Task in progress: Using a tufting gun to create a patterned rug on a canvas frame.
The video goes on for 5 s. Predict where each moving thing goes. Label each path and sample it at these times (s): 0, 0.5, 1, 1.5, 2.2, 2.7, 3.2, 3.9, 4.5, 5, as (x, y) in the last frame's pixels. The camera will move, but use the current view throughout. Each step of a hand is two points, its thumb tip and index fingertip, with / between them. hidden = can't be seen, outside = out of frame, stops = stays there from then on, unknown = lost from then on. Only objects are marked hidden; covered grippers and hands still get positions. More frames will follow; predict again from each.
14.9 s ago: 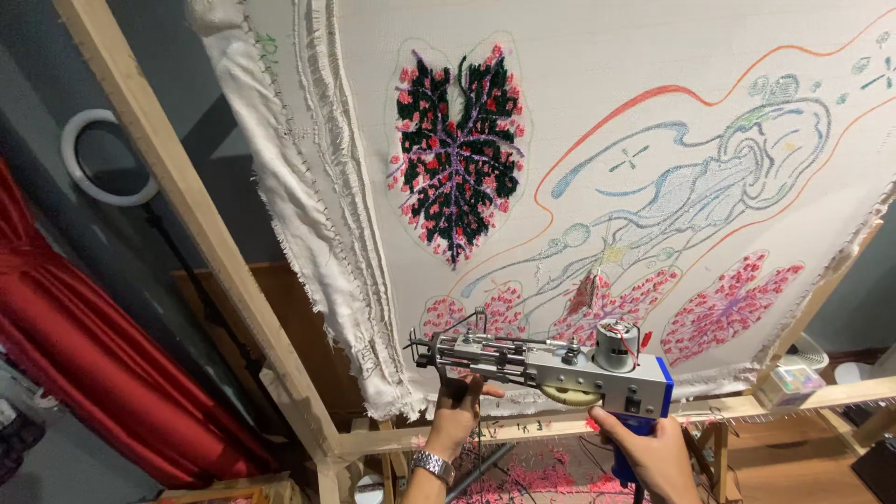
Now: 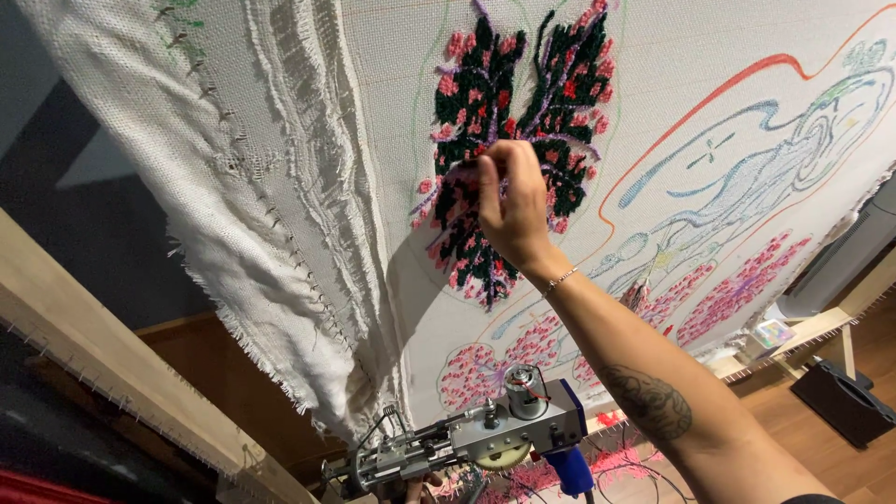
silver and blue tufting gun: hidden hidden (490, 418) (544, 397) (694, 377) (748, 406) (750, 423) stops
right hand: (480, 162)/(486, 159) (496, 200)/(495, 182) (547, 254)/(536, 239) (667, 438)/(617, 421) (731, 431)/(732, 431) (786, 467)/(787, 462) (789, 485)/(794, 473) (784, 485)/(794, 468) (785, 482)/(791, 461) (787, 487)/(791, 469)

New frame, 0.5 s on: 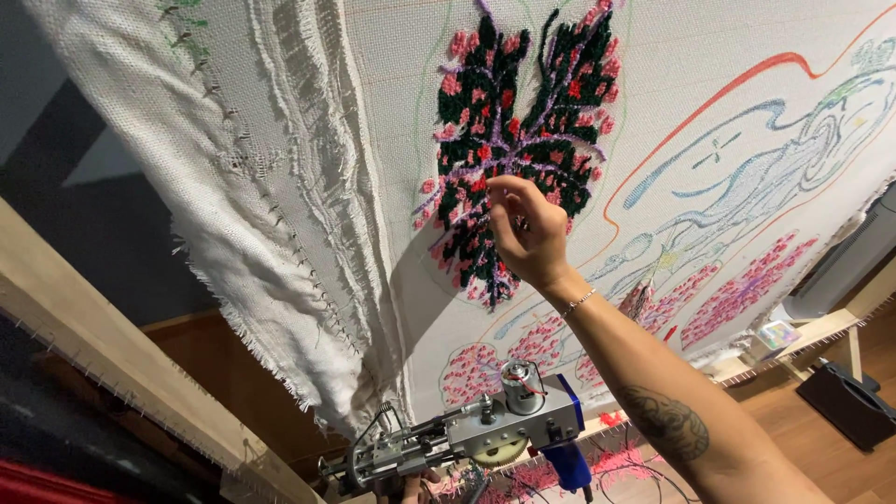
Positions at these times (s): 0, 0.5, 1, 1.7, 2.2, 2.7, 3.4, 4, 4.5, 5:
silver and blue tufting gun: hidden (488, 418) (542, 398) (694, 379) (747, 409) (750, 426) stops
right hand: (494, 200)/(492, 183) (545, 255)/(535, 240) (665, 441)/(615, 423) (730, 434)/(731, 434) (786, 471)/(787, 465) (789, 489)/(793, 476) (784, 488)/(794, 472) (784, 486)/(791, 464) (786, 491)/(791, 472) (788, 493)/(794, 472)

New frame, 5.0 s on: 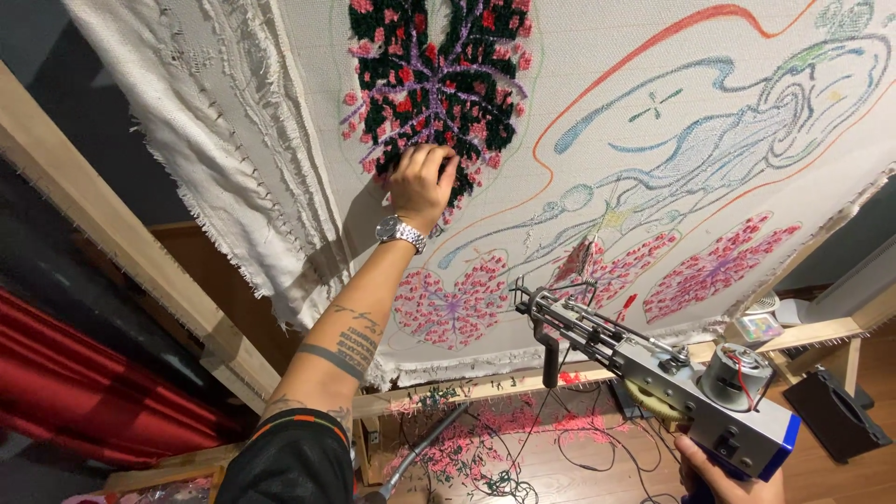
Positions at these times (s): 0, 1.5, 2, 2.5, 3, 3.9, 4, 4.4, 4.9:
left hand: (456, 159)/(448, 151) (442, 170)/(435, 160) (432, 171)/(427, 166) (428, 173)/(427, 169) (466, 181)/(455, 169) (455, 174)/(444, 165) (453, 172)/(445, 163) (452, 172)/(445, 166) (442, 167)/(436, 163)

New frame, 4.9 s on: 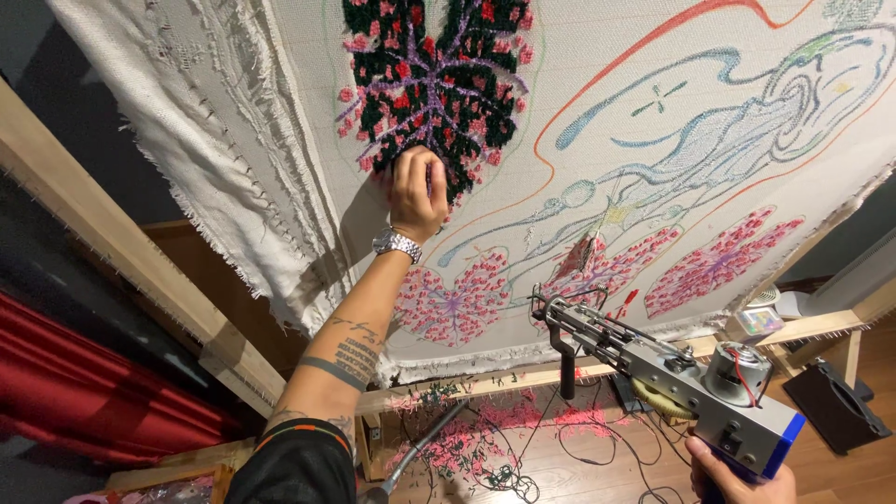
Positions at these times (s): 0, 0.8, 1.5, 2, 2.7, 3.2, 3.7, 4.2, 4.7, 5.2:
silver and blue tufting gun: (673, 382) (676, 386) (675, 387) (669, 384) (673, 387) (670, 388) (667, 391) (669, 388) (650, 362) (632, 355)
left hand: (443, 164)/(438, 159) (462, 181)/(449, 173) (451, 241)/(433, 225) (465, 231)/(446, 218) (456, 233)/(447, 224) (442, 228)/(426, 222) (430, 207)/(427, 202) (442, 226)/(429, 221) (507, 329)/(513, 306) (530, 335)/(542, 338)
right hand: (691, 445)/(699, 439) (693, 448)/(703, 440) (694, 450)/(705, 445) (690, 450)/(702, 445) (693, 452)/(704, 451) (694, 454)/(702, 448) (691, 456)/(704, 446) (694, 453)/(707, 441) (677, 427)/(679, 416) (668, 416)/(668, 399)

